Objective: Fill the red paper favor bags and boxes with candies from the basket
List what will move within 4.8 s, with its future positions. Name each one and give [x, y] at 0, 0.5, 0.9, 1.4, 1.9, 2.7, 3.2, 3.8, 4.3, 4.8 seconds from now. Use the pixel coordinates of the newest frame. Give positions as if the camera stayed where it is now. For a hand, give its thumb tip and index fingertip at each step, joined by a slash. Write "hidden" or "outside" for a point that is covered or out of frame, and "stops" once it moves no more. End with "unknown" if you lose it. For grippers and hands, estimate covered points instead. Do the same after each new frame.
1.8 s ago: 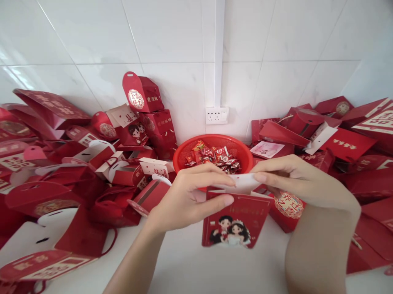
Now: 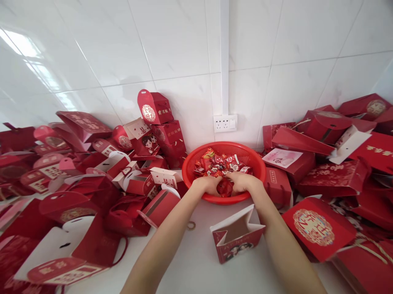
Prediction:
handful of red wrapped candies: hidden hidden hidden [225, 186] [225, 171] [233, 158] [241, 155] [243, 154] [239, 156] [234, 158]
left hand: [221, 199]/[223, 183] [221, 200]/[223, 187] [221, 197]/[223, 191] [222, 201]/[222, 189] [218, 179]/[223, 169] [217, 166]/[215, 148] [222, 167]/[217, 153] [217, 160]/[216, 163] [221, 165]/[222, 158] [224, 164]/[225, 162]
right hand: [235, 197]/[223, 179] [233, 199]/[224, 183] [233, 198]/[230, 189] [232, 202]/[226, 186] [227, 183]/[223, 171] [231, 163]/[235, 154] [235, 157]/[240, 152] [233, 159]/[236, 152] [230, 163]/[231, 153] [229, 153]/[229, 159]

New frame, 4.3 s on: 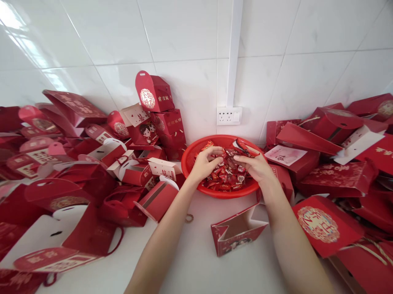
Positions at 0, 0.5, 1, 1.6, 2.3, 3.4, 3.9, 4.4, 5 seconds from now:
handful of red wrapped candies: [243, 151] [238, 152] [239, 153] [236, 158] [233, 161] [244, 157] [246, 157] [243, 158] [242, 158]
left hand: [223, 159]/[224, 152] [227, 159]/[228, 156] [225, 156]/[220, 154] [226, 163]/[227, 156] [224, 160]/[225, 158] [225, 184]/[231, 178] [221, 189]/[226, 181] [229, 169]/[229, 154] [235, 171]/[236, 150]
right hand: [233, 158]/[234, 147] [233, 147]/[232, 154] [230, 155]/[229, 158] [232, 147]/[232, 166] [230, 149]/[229, 158] [237, 151]/[240, 151] [242, 152]/[242, 154] [232, 155]/[237, 156] [232, 159]/[236, 154]

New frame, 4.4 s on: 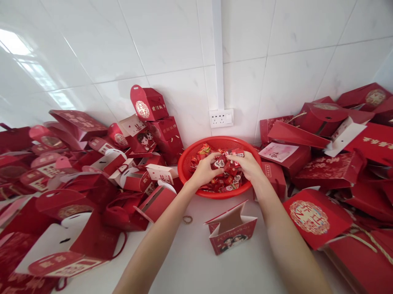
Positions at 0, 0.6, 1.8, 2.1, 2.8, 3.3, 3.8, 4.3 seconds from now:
left hand: [224, 170]/[223, 155] [227, 171]/[228, 151] [217, 183]/[224, 177] [214, 189]/[219, 181] [216, 174]/[223, 166] [217, 164]/[218, 154] [222, 165]/[221, 154] [219, 192]/[226, 185]
right hand: [224, 156]/[229, 156] [223, 160]/[228, 155] [225, 154]/[231, 152] [226, 154]/[231, 152] [229, 152]/[234, 151] [226, 154]/[231, 154] [223, 160]/[228, 155] [231, 153]/[237, 150]

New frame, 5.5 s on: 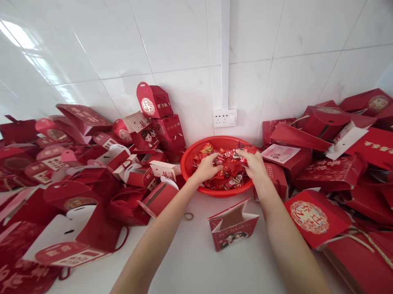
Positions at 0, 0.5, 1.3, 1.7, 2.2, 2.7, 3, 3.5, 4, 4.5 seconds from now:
red favor bag with cartoon wedding couple: [233, 227] [233, 227] [233, 227] [233, 227] [233, 227] [233, 227] [233, 227] [223, 212] [220, 214] [219, 215]
handful of red wrapped candies: [245, 154] [244, 155] [247, 146] [252, 144] [264, 143] [243, 154] [258, 150] [255, 159] [229, 170] [225, 173]
left hand: [220, 167]/[222, 158] [220, 163]/[221, 152] [215, 172]/[222, 174] [219, 185]/[226, 185] [223, 155]/[222, 166] [222, 162]/[224, 161] [221, 176]/[224, 172] [211, 198]/[216, 193] [205, 206]/[215, 188] [205, 206]/[214, 191]
right hand: [234, 150]/[239, 148] [232, 152]/[237, 149] [233, 144]/[237, 142] [237, 142]/[241, 141] [245, 141]/[249, 139] [225, 160]/[228, 150] [237, 154]/[244, 146] [233, 168]/[236, 159] [214, 179]/[217, 156] [214, 180]/[212, 168]

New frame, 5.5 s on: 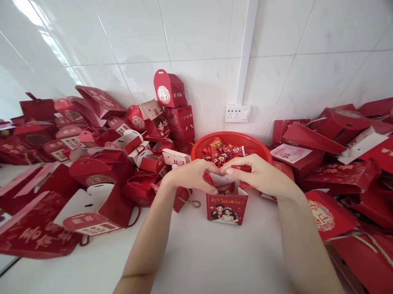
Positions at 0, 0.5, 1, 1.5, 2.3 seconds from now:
red favor bag with cartoon wedding couple: [226, 204] [227, 203] [226, 197] [220, 171] [227, 175]
left hand: [216, 193]/[224, 181] [218, 192]/[227, 177] [219, 183]/[228, 175] [211, 145]/[207, 124] [219, 153]/[218, 135]
right hand: [226, 168]/[220, 175] [226, 165]/[220, 169] [237, 154]/[235, 148] [231, 158]/[222, 151] [238, 159]/[228, 149]

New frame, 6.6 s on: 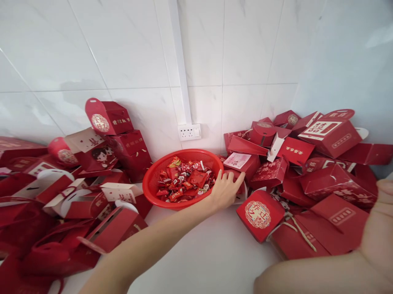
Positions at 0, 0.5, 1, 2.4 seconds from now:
red favor bag with white flap and cord handles: [235, 186] [243, 176] [210, 191] [168, 248]
left hand: [235, 190]/[242, 174] [234, 162]/[233, 166] [200, 164]/[200, 166] [149, 206]/[158, 200]

